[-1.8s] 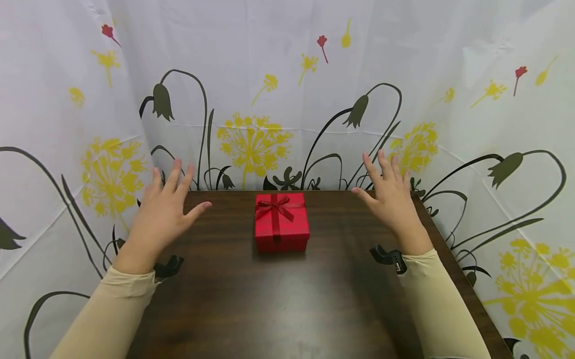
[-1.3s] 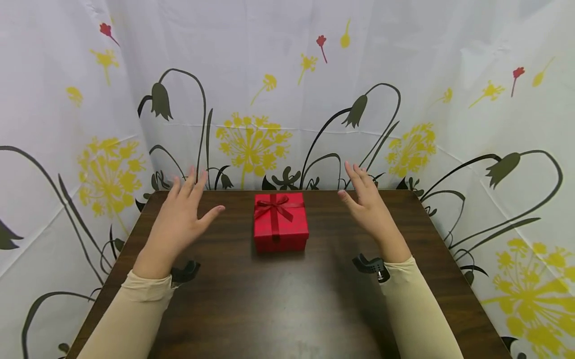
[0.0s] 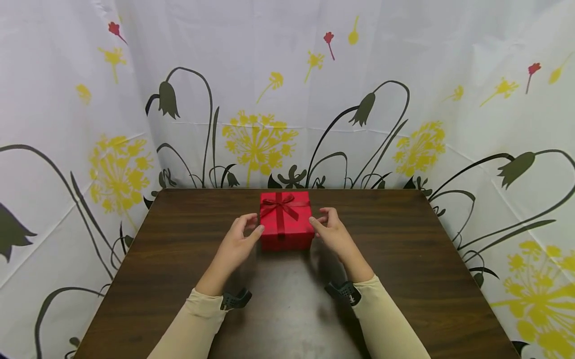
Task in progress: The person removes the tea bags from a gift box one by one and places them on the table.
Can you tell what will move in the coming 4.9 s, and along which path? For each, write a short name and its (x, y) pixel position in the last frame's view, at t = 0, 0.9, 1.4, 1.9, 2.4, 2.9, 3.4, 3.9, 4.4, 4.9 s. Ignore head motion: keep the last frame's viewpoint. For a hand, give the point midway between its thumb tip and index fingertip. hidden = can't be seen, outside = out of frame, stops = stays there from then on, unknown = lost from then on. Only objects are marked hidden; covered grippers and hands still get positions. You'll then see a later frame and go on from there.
red gift box lid with ribbon bow: (287, 213) (287, 213) (289, 214) (289, 212) (288, 209) (285, 199) (275, 192) (254, 190) (230, 194) (217, 206)
left hand: (250, 221) (253, 229) (256, 227) (256, 226) (255, 223) (251, 218) (238, 211) (218, 209) (193, 215) (181, 223)
right hand: (303, 214) (298, 222) (299, 224) (299, 224) (299, 220) (299, 210) (291, 209) (273, 205) (250, 211) (236, 222)

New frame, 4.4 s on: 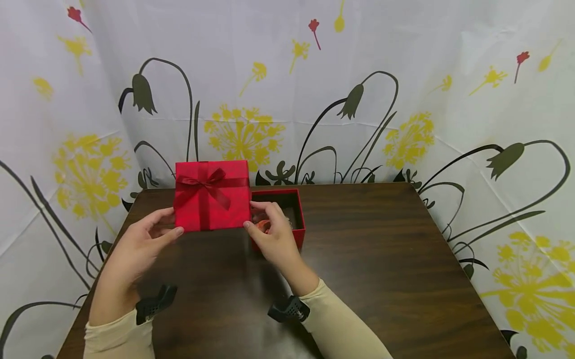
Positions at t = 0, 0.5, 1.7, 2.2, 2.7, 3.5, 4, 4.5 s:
red gift box lid with ribbon bow: (212, 195) (198, 208) (208, 224) stops
left hand: (174, 218) (161, 227) (172, 236) (172, 237) (174, 237) (173, 207) (207, 191) (237, 197)
right hand: (235, 212) (221, 224) (217, 240) (219, 239) (216, 241) (225, 227) (265, 196) (270, 188)

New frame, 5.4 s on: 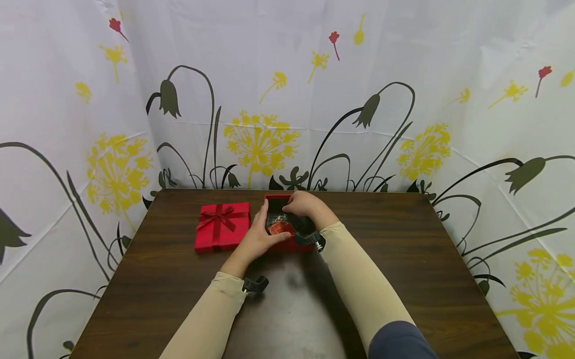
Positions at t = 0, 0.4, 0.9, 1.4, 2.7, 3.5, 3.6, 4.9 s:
red-orange and black tea bag packet: (281, 228) (279, 227) (277, 228) (278, 227) (283, 198) (314, 197) (319, 198) (341, 212)
right hand: (275, 210) (271, 216) (274, 225) (274, 225) (281, 195) (313, 193) (317, 194) (334, 212)

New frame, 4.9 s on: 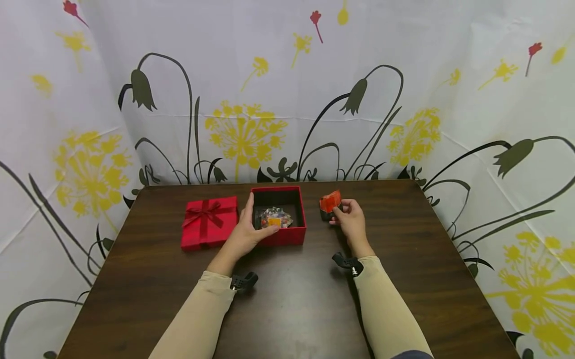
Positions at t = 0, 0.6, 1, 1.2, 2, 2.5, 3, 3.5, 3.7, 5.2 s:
right hand: (324, 204) (319, 212) (316, 213) (314, 211) (313, 209) (319, 207) (323, 204) (327, 190) (321, 189) (264, 202)

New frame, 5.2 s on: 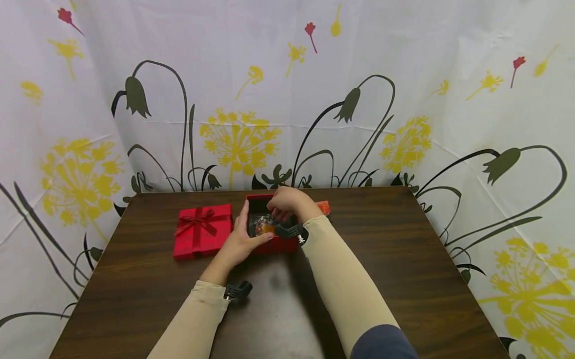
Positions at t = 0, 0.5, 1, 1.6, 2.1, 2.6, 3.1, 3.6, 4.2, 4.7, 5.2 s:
patterned tea bag packet with yellow label: (266, 227) (266, 227) (266, 227) (265, 227) (263, 223) (269, 215) (270, 209) (277, 198) (306, 195) (339, 191) (351, 189)
right hand: (259, 208) (259, 212) (259, 217) (259, 222) (260, 217) (259, 204) (261, 205) (267, 197) (294, 197) (331, 190) (341, 194)

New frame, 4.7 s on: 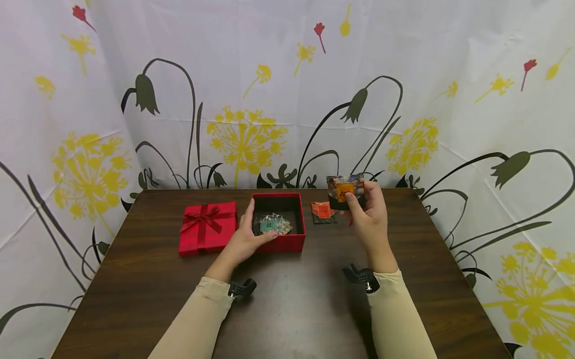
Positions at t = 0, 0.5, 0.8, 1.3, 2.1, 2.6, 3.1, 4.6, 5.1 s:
patterned tea bag packet with yellow label: (346, 190) (358, 189) (356, 192) (360, 201) (357, 216) (354, 214) (354, 212) stops
right hand: (337, 190) (346, 194) (346, 196) (353, 199) (348, 216) (345, 216) (341, 216) (342, 213) (337, 210)

